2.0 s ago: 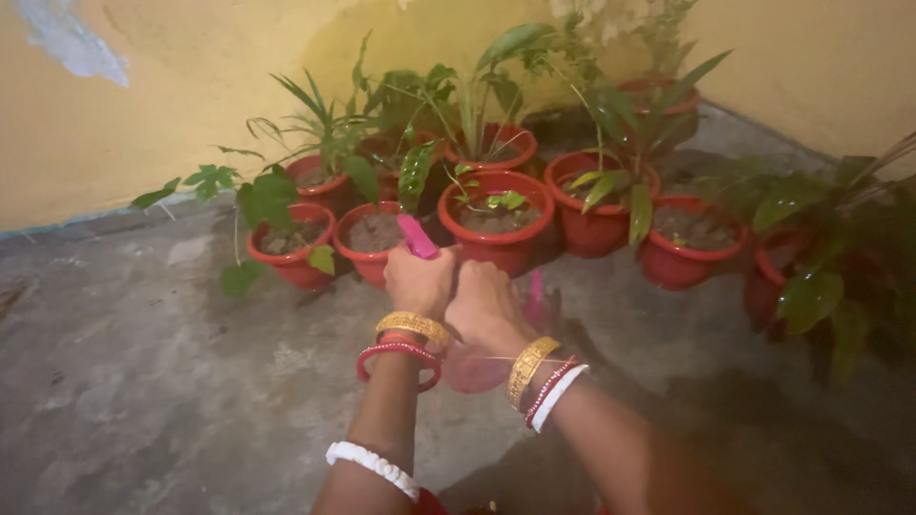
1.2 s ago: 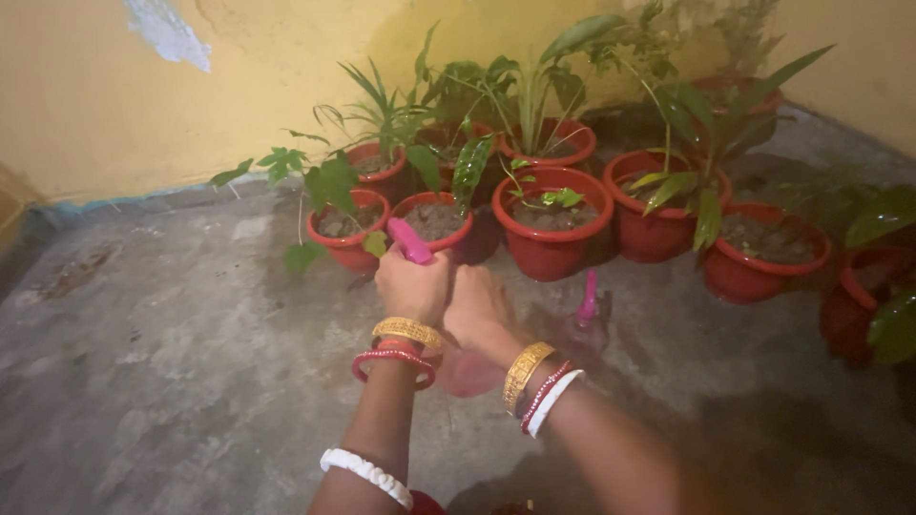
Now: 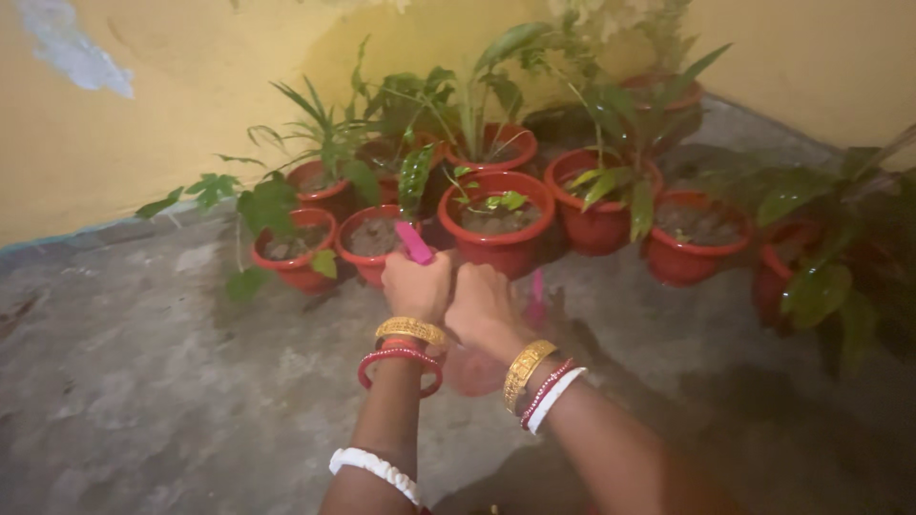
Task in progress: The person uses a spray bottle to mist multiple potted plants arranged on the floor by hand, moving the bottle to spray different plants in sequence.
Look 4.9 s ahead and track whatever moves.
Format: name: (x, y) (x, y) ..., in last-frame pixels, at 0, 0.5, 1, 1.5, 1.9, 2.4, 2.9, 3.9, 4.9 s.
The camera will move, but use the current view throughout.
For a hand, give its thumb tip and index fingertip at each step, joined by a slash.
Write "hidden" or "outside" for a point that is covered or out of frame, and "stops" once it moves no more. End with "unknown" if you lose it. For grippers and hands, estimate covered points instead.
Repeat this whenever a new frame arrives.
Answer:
pink spray bottle: (454, 325) (521, 312) (564, 310) (591, 314) (616, 314) (624, 315) (646, 305) (721, 307) (829, 334)
left hand: (441, 253)/(427, 250) (514, 238)/(499, 245) (581, 229)/(552, 235) (602, 233)/(566, 248) (658, 219)/(620, 246) (664, 231)/(629, 254) (674, 240)/(648, 256) (674, 275)/(662, 295) (794, 296)/(759, 317)
right hand: (453, 306)/(461, 297) (514, 287)/(531, 281) (547, 281)/(569, 271) (563, 273)/(608, 236) (587, 279)/(594, 253) (614, 264)/(617, 254) (657, 239)/(668, 247) (710, 257)/(751, 264) (853, 283)/(867, 300)

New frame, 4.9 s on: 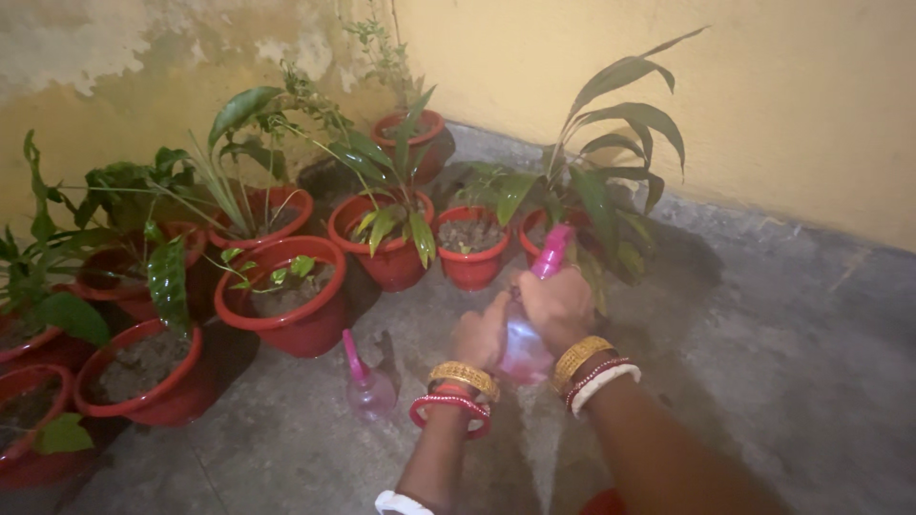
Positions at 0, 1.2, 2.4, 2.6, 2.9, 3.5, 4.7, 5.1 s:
pink spray bottle: (532, 315) (441, 336) (337, 385) (328, 388) (316, 392) (299, 403) (287, 414) (275, 419)
left hand: (504, 294)/(497, 316) (418, 337)/(417, 321) (306, 379)/(317, 367) (288, 370)/(300, 396) (275, 375)/(287, 410) (257, 390)/(271, 420) (239, 417)/(255, 421) (225, 427)/(251, 437)
right hand: (522, 275)/(539, 282) (405, 307)/(422, 306) (288, 362)/(316, 354) (272, 372)/(306, 361) (263, 372)/(297, 359) (243, 383)/(273, 364) (226, 388)/(248, 382) (196, 403)/(216, 379)

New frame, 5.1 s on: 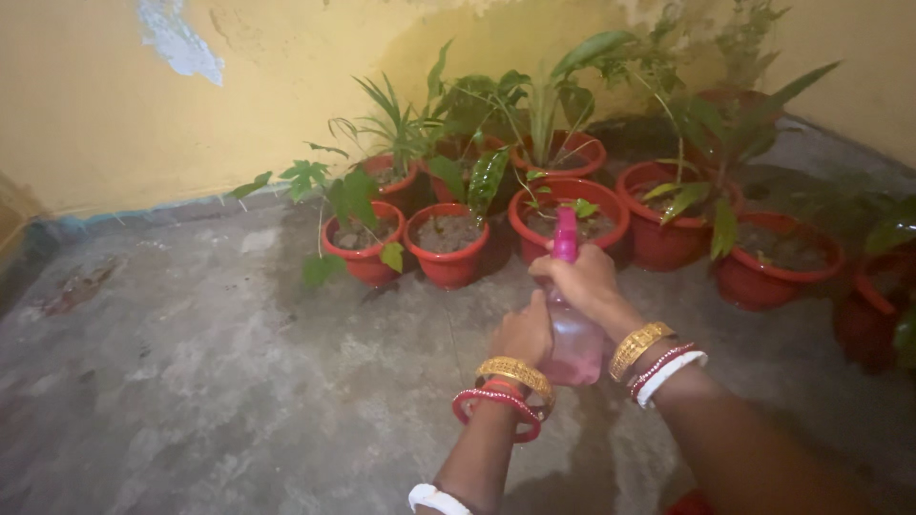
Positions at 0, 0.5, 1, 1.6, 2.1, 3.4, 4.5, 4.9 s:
pink spray bottle: (572, 312) (555, 310) (533, 308) (517, 310) (502, 316) (496, 315) (558, 306) (574, 308)
left hand: (535, 296)/(537, 314) (529, 306)/(527, 302) (507, 310)/(503, 301) (490, 315)/(488, 308) (476, 320)/(474, 311) (467, 313)/(468, 312) (530, 307)/(527, 299) (537, 291)/(531, 311)
right hand: (535, 267)/(545, 257) (516, 265)/(529, 250) (493, 267)/(505, 248) (478, 271)/(487, 255) (463, 279)/(473, 260) (456, 277)/(464, 261) (525, 259)/(545, 266) (536, 261)/(558, 256)

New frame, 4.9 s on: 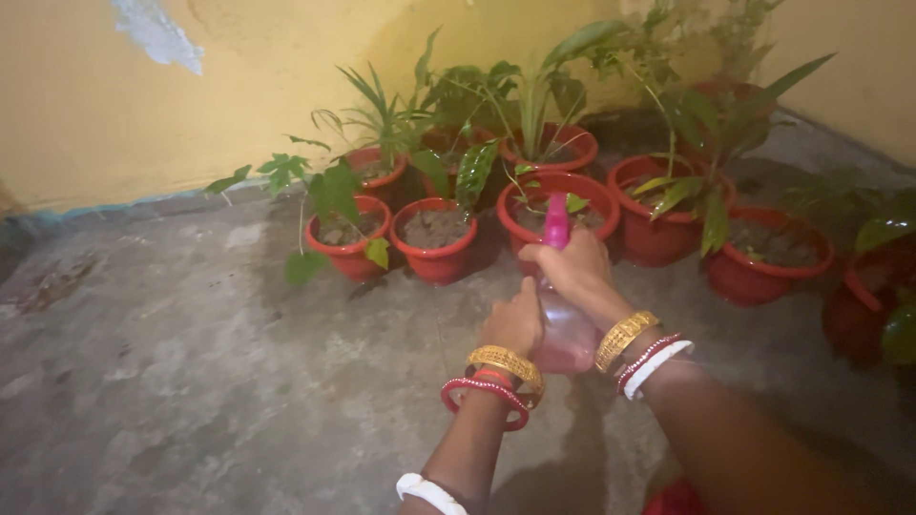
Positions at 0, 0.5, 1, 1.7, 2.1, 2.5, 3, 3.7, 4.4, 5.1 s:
pink spray bottle: (564, 298) (575, 302) (593, 305) (624, 305) (641, 305) (656, 308) (668, 308) (693, 311) (739, 312) (776, 320)
left hand: (527, 281)/(521, 301) (542, 278)/(535, 303) (561, 291)/(560, 291) (587, 275)/(572, 306) (606, 272)/(583, 301) (623, 279)/(613, 284) (638, 284)/(626, 289) (659, 278)/(635, 291) (697, 289)/(691, 286) (727, 301)/(728, 289)
right hand: (525, 251)/(548, 246) (540, 255)/(556, 233) (558, 255)/(578, 244) (598, 251)/(607, 249) (621, 249)/(643, 248) (644, 251)/(662, 248) (663, 251)/(683, 247) (690, 253)/(709, 248) (743, 255)/(753, 253) (789, 258)/(804, 262)

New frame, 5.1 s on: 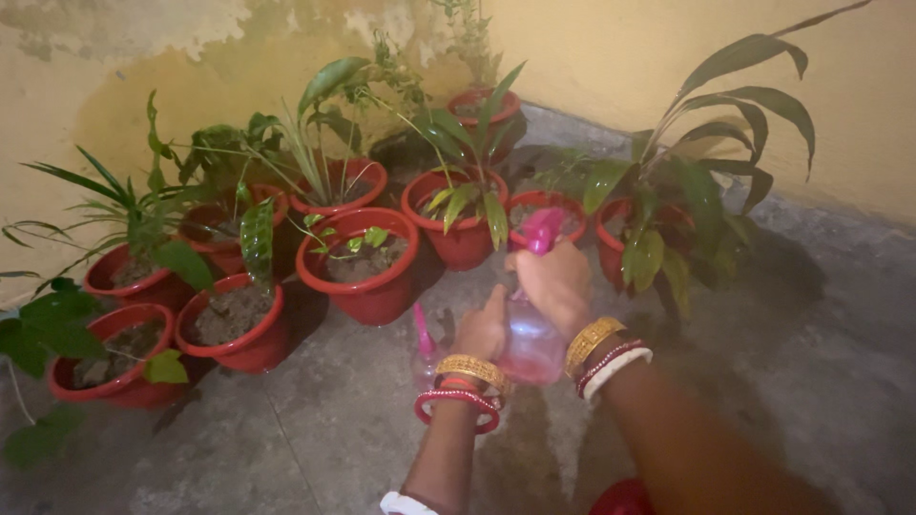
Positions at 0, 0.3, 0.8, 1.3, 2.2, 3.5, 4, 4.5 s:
pink spray bottle: (534, 310) (545, 310) (555, 311) (525, 313) (468, 320) (436, 339) (416, 346) (391, 356)
left hand: (500, 307)/(502, 293) (514, 289)/(513, 295) (524, 284)/(512, 312) (496, 287)/(475, 315) (430, 305)/(429, 332) (392, 318)/(403, 357) (367, 334)/(384, 363) (344, 343)/(358, 371)
right hand: (512, 262)/(530, 258) (531, 253)/(563, 246) (542, 253)/(572, 250) (504, 260)/(533, 250) (415, 292)/(449, 279) (390, 304)/(414, 294) (369, 313)/(389, 306) (343, 324)/(359, 315)

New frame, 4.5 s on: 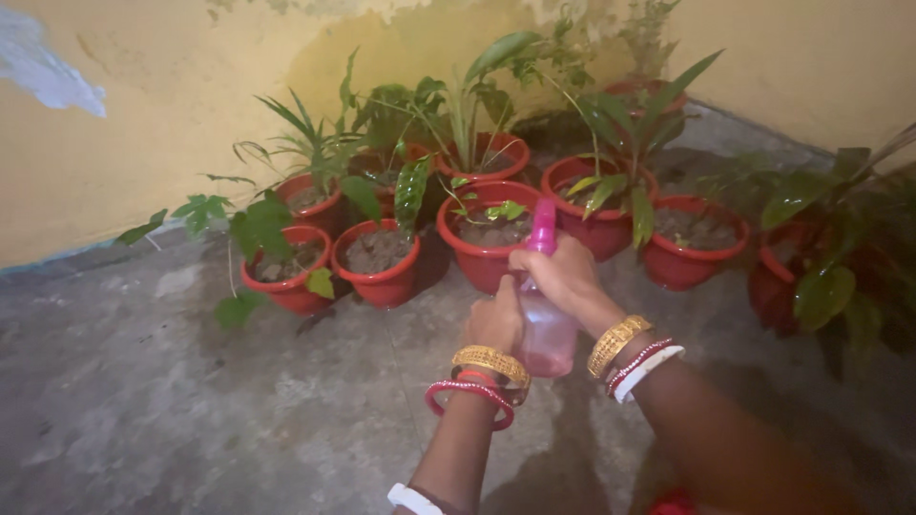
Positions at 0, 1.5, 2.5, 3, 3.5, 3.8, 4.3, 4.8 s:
pink spray bottle: (545, 300) (495, 302) (493, 305) (489, 306) (479, 309) (474, 314) (465, 313) (455, 313)
left hand: (507, 277)/(505, 308) (457, 282)/(458, 306) (457, 287)/(449, 315) (447, 288)/(446, 318) (442, 294)/(441, 311) (435, 296)/(435, 323) (425, 297)/(421, 326) (417, 298)/(423, 320)
right hand: (515, 259)/(525, 256) (466, 262)/(483, 267) (460, 270)/(470, 263) (454, 273)/(470, 280) (444, 277)/(462, 284) (434, 282)/(444, 265) (423, 282)/(432, 270) (413, 282)/(422, 269)

